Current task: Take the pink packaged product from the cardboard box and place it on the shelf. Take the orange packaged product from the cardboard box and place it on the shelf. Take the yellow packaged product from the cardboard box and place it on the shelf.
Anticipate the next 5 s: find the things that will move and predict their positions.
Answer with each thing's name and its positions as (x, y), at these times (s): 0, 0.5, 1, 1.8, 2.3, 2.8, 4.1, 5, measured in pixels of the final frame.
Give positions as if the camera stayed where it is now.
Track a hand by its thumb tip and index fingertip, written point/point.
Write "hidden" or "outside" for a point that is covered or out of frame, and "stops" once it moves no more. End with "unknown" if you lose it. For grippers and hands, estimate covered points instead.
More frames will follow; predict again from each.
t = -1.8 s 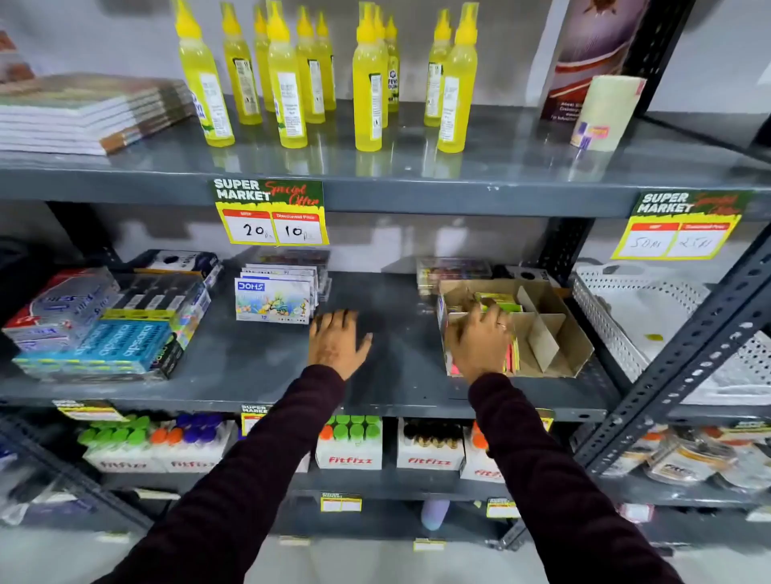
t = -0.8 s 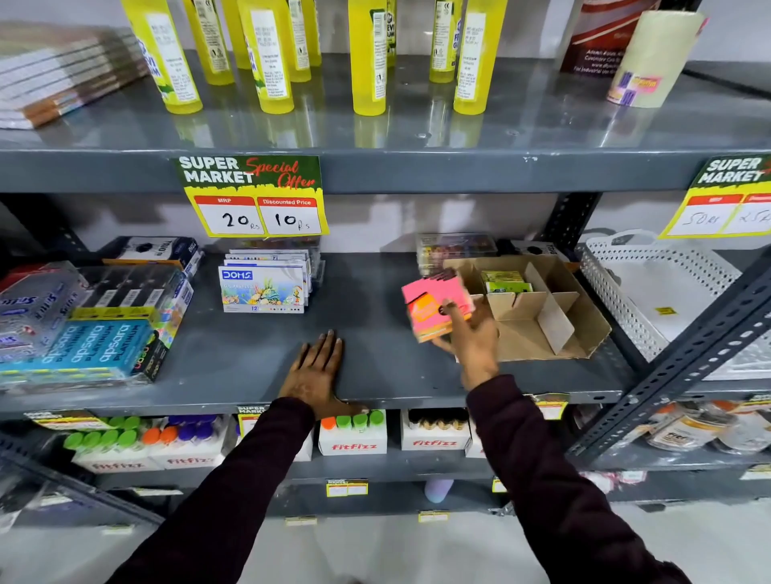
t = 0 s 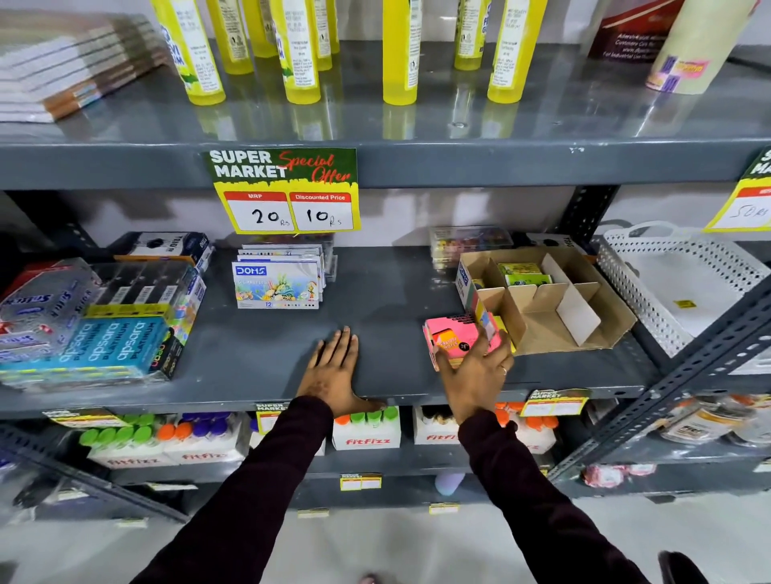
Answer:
pink sticky note pack: (454, 338) (448, 333) (387, 317) stops
orange sticky note pack: hidden hidden (456, 342) (443, 330) (377, 352) (383, 359) stops
yellow sticky note pack: hidden hidden hidden hidden (454, 342) (438, 311) (434, 303) (434, 303)
orange sticky note pack: hidden hidden hidden hidden hidden hidden (466, 348) (446, 341)
right hand: (441, 350)/(485, 334) (433, 348)/(462, 330) (372, 335)/(398, 309) (428, 349)/(454, 323) (374, 363)/(396, 345) (426, 332)/(448, 308) (382, 330)/(415, 295) (429, 354)/(459, 332)

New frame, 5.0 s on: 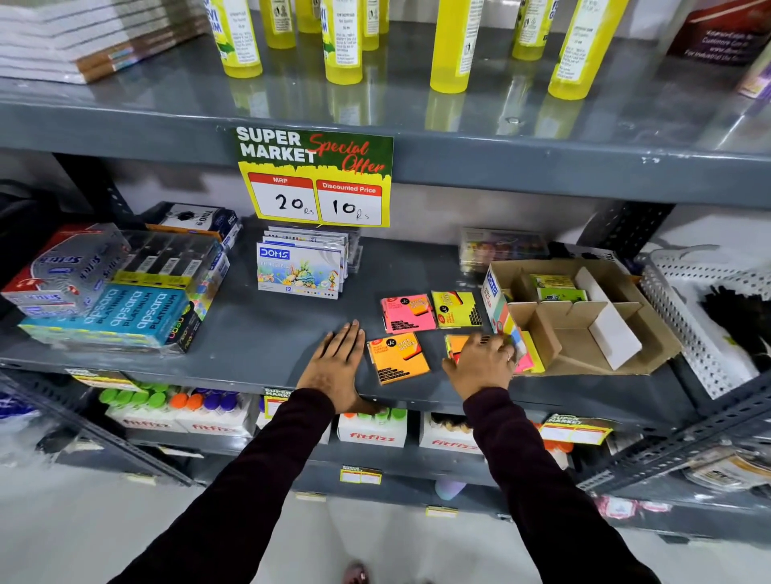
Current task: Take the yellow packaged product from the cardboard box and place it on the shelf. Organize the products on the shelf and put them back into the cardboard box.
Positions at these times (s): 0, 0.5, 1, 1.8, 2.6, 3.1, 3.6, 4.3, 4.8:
yellow sticky note pack: (455, 309) (455, 309) (455, 309) (450, 305) (459, 305) (581, 320) (561, 337) (550, 346) (558, 348)
orange sticky note pack: (465, 349) (461, 351) (400, 355) hidden hidden hidden hidden hidden hidden
yellow sticky note pack: hidden hidden (470, 358) (460, 310) hidden hidden hidden hidden hidden
right hand: (446, 361)/(481, 342) (438, 363)/(474, 343) (385, 360)/(417, 343) (435, 313)/(465, 297) (440, 325)/(481, 298) (558, 334)/(586, 328) (542, 341)/(568, 334) (542, 368)/(562, 343) (466, 310)/(476, 300)

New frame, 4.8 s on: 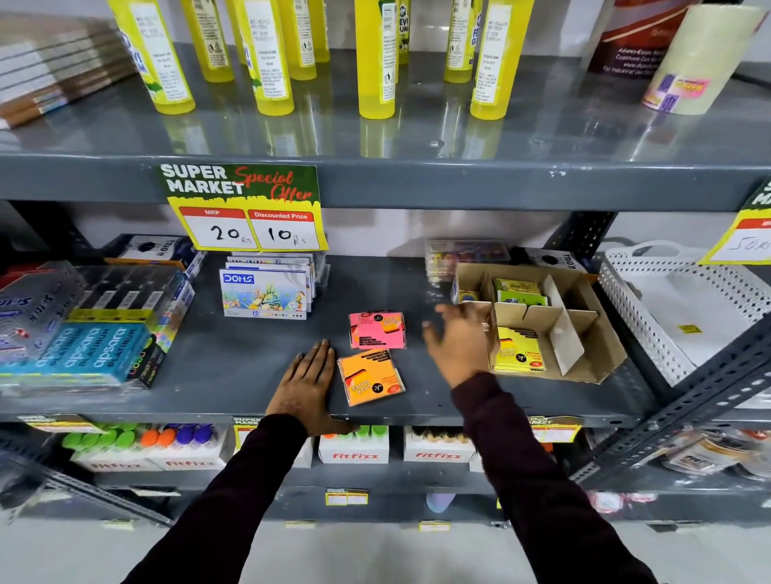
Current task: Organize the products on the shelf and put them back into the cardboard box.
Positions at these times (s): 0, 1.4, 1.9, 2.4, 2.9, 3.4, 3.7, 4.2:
pink sticky note pack: (377, 330) (377, 330) (377, 330) (377, 330) (363, 323) (375, 327) (389, 328) (521, 346)
orange sticky note pack: (370, 377) (517, 339) (523, 346) (530, 348) (530, 348) (530, 348) (530, 348) hidden
right hand: (429, 321)/(439, 310) (515, 340)/(536, 345) (531, 338)/(548, 328) (401, 312)/(418, 307) (349, 343)/(383, 313) (361, 345)/(404, 317) (379, 346)/(413, 336) (510, 330)/(532, 337)

